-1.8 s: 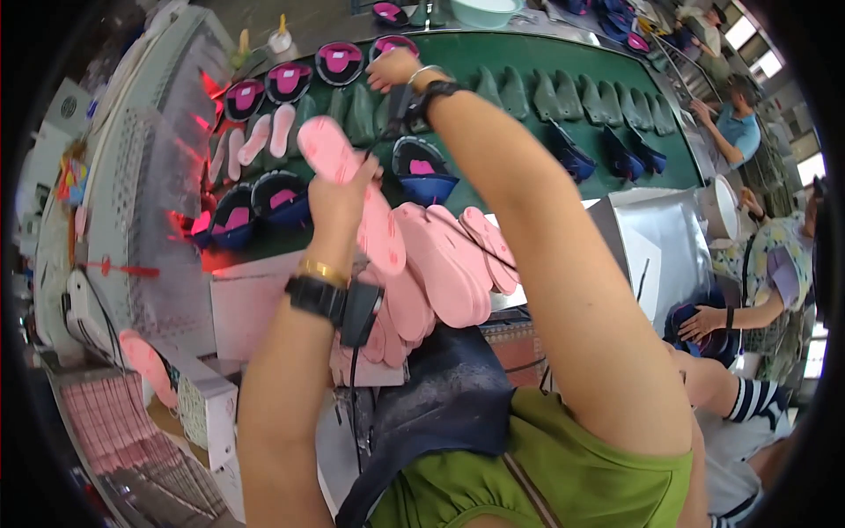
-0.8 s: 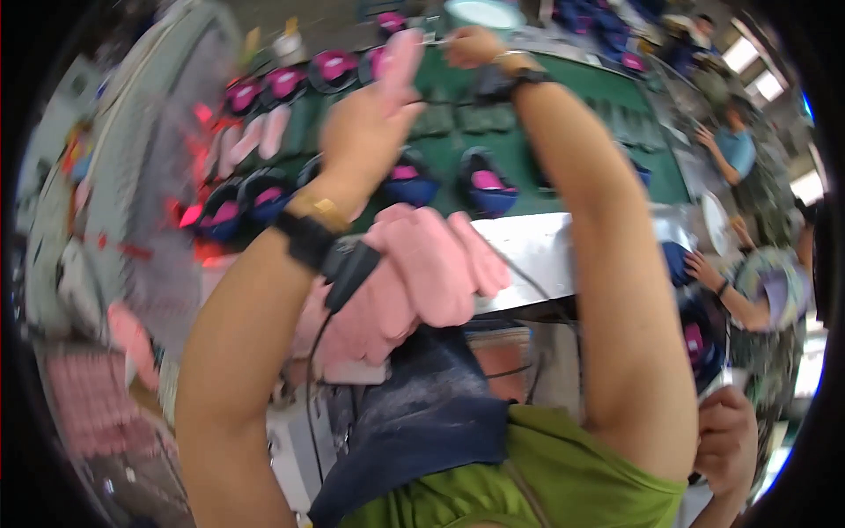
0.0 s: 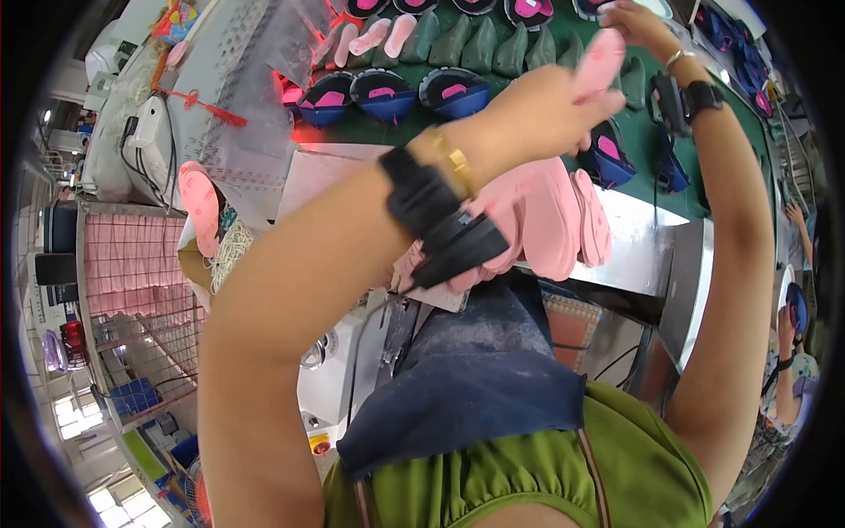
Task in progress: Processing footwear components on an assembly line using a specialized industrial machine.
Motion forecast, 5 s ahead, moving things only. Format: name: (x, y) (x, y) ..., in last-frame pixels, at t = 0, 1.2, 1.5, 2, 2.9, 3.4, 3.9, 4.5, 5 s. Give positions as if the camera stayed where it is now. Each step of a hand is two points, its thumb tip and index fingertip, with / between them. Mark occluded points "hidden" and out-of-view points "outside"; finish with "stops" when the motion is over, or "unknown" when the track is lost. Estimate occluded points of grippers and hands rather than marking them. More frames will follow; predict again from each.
pink insole: hidden (412, 232) (426, 257) (338, 201) (399, 97) (425, 40) (404, 17) stops
pink insole: (597, 69) (393, 254) (247, 314) (413, 333) hidden hidden (374, 183) (421, 251) (430, 233)
left hand: (602, 106)/(580, 127) (344, 227)/(374, 218) (280, 310)/(320, 286) (428, 339)/(432, 315) (426, 310)/(424, 307) (440, 321)/(436, 320) (379, 179)/(390, 188) (483, 308)/(495, 314) (479, 291)/(492, 293)
right hand: (605, 15)/(595, 11) (425, 218)/(423, 198) (423, 251)/(409, 231) (393, 203)/(382, 185) (399, 114)/(408, 116) (430, 58)/(433, 51) (399, 129)/(394, 131) (419, 241)/(417, 233) (420, 213)/(417, 195)

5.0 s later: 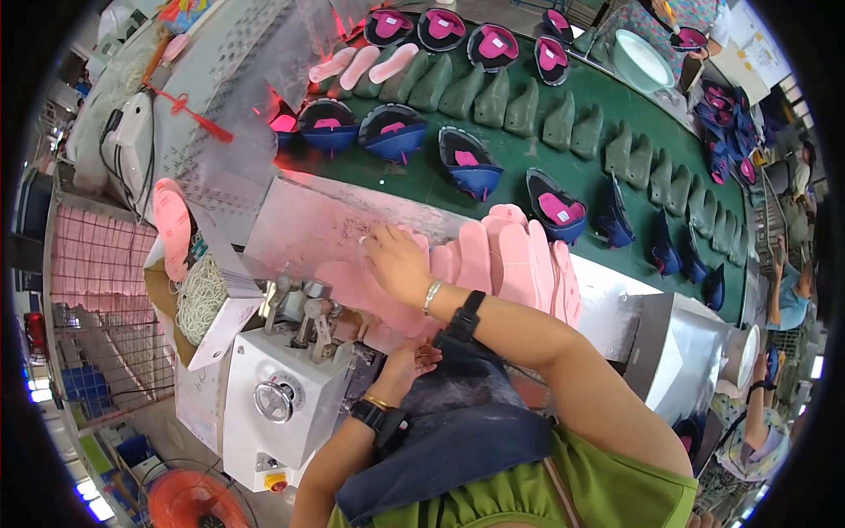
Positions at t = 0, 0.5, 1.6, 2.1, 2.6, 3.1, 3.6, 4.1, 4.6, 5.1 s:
pink insole: (367, 290) (333, 206) (393, 62) stops
stack of pink insoles: (400, 261) (400, 261) (424, 268) (416, 275) (413, 321) (418, 368) (415, 361) (424, 384) (430, 366) (435, 361)
pink insole: hidden hidden hidden hidden hidden (429, 321) (435, 278) (452, 269) stops
pink insole: hidden hidden hidden hidden hidden hidden hidden (409, 322) (344, 258) (328, 242)
left hand: (419, 338)/(431, 341) (449, 294)/(433, 277) (456, 279)/(408, 256) (443, 292)/(410, 271) (425, 314)/(444, 311) (409, 332)/(428, 326) (402, 329)/(428, 327) (414, 345)/(439, 347) (423, 336)/(448, 338) (420, 330)/(437, 326)
right hand: (367, 261)/(366, 244) (344, 225)/(350, 228) (427, 258)/(432, 238) (425, 272)/(413, 245) (411, 269)/(399, 241) (403, 298)/(394, 261) (424, 272)/(419, 245) (406, 306)/(412, 300) (386, 262)/(387, 245) (348, 266)/(358, 270)

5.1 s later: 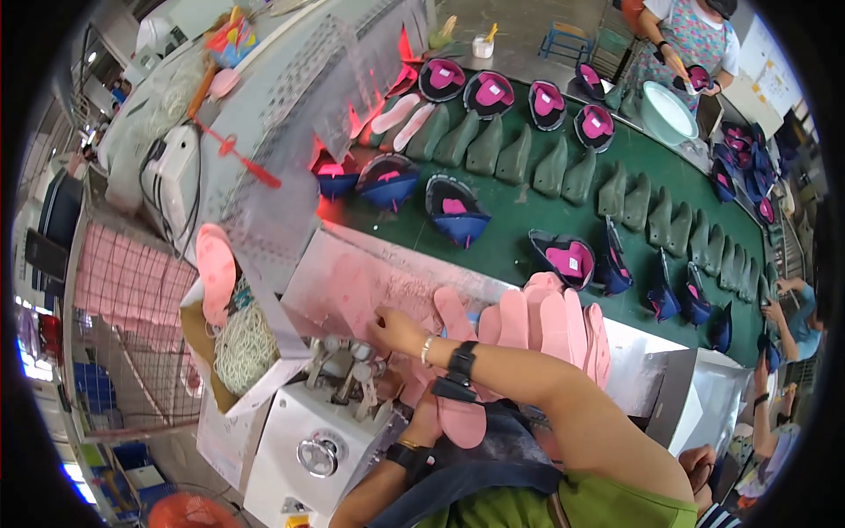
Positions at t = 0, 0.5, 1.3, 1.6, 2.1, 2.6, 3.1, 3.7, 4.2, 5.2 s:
stack of pink insoles: (452, 407) (453, 380) (479, 427) (475, 423) (474, 417) (485, 388) (498, 397) (508, 436) (513, 431) (502, 425)
pink insole: (354, 297) (451, 133) (443, 122) stops
pink insole: hidden hidden (440, 381) (392, 345) (386, 341) (474, 152) (464, 129) stops
pink insole: hidden hidden hidden hidden hidden hidden (483, 346) (414, 367) (416, 345) (496, 126)
left hand: (437, 379)/(453, 376) (449, 376)/(448, 367) (459, 394)/(492, 398) (457, 395)/(483, 394) (453, 394)/(473, 389) (473, 378)/(480, 379) (475, 378)/(489, 372) (492, 417)/(518, 412) (488, 407)/(507, 398) (478, 390)/(485, 380)
right hand: (373, 321)/(381, 324) (441, 163)/(448, 152) (441, 368)/(431, 340) (428, 344)/(420, 322) (405, 350)/(410, 350) (456, 180)/(467, 175) (492, 351)/(500, 346) (449, 364)/(449, 347) (439, 372)/(445, 368) (496, 362)/(501, 359)

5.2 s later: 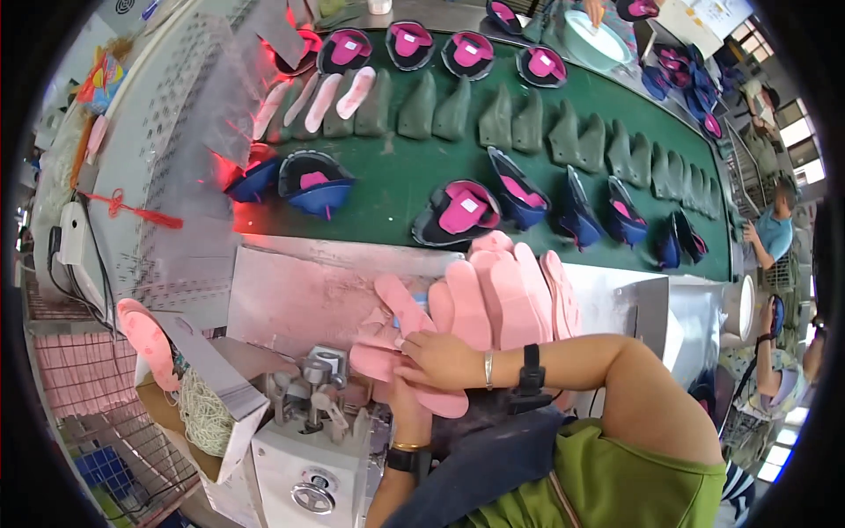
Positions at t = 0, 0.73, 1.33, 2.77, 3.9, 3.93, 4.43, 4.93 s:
stack of pink insoles: (433, 393) (451, 405) (443, 393) (457, 414) (430, 370) (429, 371) (432, 385) (466, 405)
pink insole: (399, 367) (316, 346) (306, 337) (308, 91) stops
pink insole: hidden hidden hidden (316, 335) (345, 99) stops
pink insole: hidden hidden hidden hidden (403, 110) (400, 106) (381, 97) (381, 97)
pink insole: hidden hidden hidden hidden hidden hidden (409, 349) (319, 351)
left hand: (396, 365)/(405, 352) (423, 390)/(447, 382) (412, 376)/(430, 367) (424, 394)/(450, 380) (413, 363)/(423, 357) (413, 362)/(423, 356) (403, 374)/(420, 355) (441, 390)/(463, 380)
right hand: (399, 337)/(407, 331) (357, 343)/(346, 324) (336, 347)/(347, 344) (342, 363)/(333, 345) (400, 135)/(401, 124) (399, 129)/(399, 116) (426, 353)/(421, 339) (373, 350)/(361, 329)

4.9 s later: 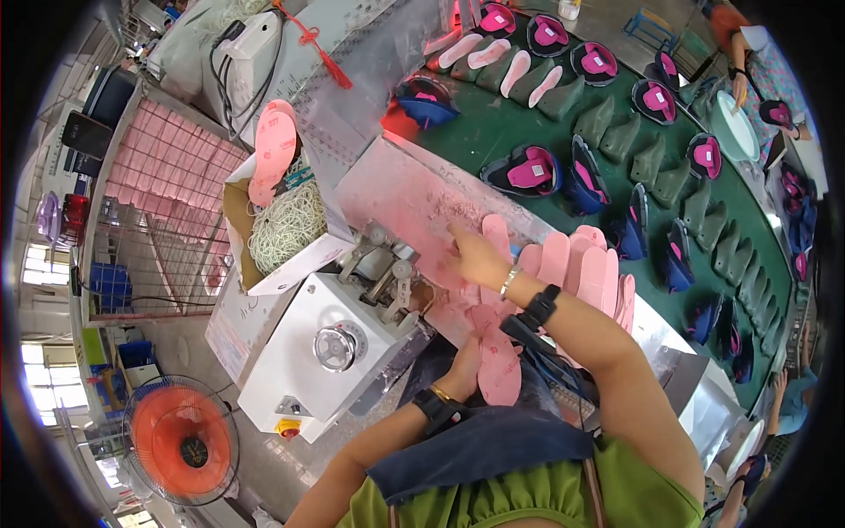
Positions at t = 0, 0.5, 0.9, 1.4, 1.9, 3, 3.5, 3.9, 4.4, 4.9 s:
stack of pink insoles: (495, 354) (494, 357) (494, 320) (498, 302) (505, 367) (512, 345) (516, 332) (510, 345) (525, 386) (514, 382)
pink insole: (412, 224) (427, 245) (503, 117) (587, 85) stops
pink insole: hidden hidden hidden hidden (472, 295) (471, 149) (610, 108) stops
pink insole: hidden hidden hidden hidden hidden hidden hidden (540, 284) (479, 277) (483, 273)
left hand: (483, 327)/(506, 330) (477, 323)/(496, 320) (484, 303)/(498, 301) (486, 294)/(496, 290) (486, 334)/(514, 332) (501, 324)/(516, 322) (503, 317)/(513, 313) (498, 317)/(520, 309) (502, 354)/(532, 356) (497, 352)/(521, 346)
right hand: (451, 255)/(450, 234) (444, 263)/(450, 264) (492, 164)/(498, 161) (516, 193)/(522, 192) (476, 287)/(473, 267) (482, 181)/(489, 182) (582, 136)/(583, 133) (528, 301)/(527, 284) (477, 271)/(474, 245) (476, 279)/(483, 281)

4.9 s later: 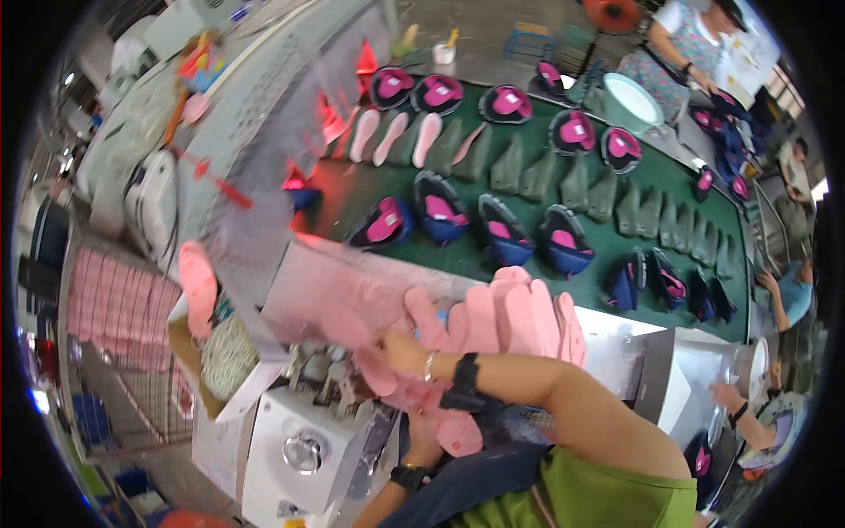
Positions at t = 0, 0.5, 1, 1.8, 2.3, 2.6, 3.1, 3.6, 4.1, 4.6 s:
stack of pink insoles: (444, 417) (443, 371) (444, 358) (462, 385) (478, 386) (483, 386) (493, 388) (608, 463) (656, 462) (654, 470)
pink insole: (467, 144) (467, 144) (465, 131) (495, 143) stops
pink insole: (357, 343) (453, 170) (492, 153) stops
left hand: (418, 398)/(439, 386) (424, 351)/(447, 351) (422, 334)/(449, 335) (472, 371)/(475, 372) (485, 361)/(492, 363) (478, 345)/(503, 356) (504, 352)/(518, 364) (617, 475)/(623, 470) (670, 472)/(670, 472) (672, 479)/(677, 473)
right hand: (373, 345)/(381, 344) (444, 210)/(451, 202) (441, 159)/(446, 155) (502, 291)/(512, 293) (616, 274)/(608, 273) (721, 345)/(712, 337) (747, 375)/(739, 366) (748, 327)/(737, 319) (744, 304)/(735, 299) (749, 289)/(739, 284)

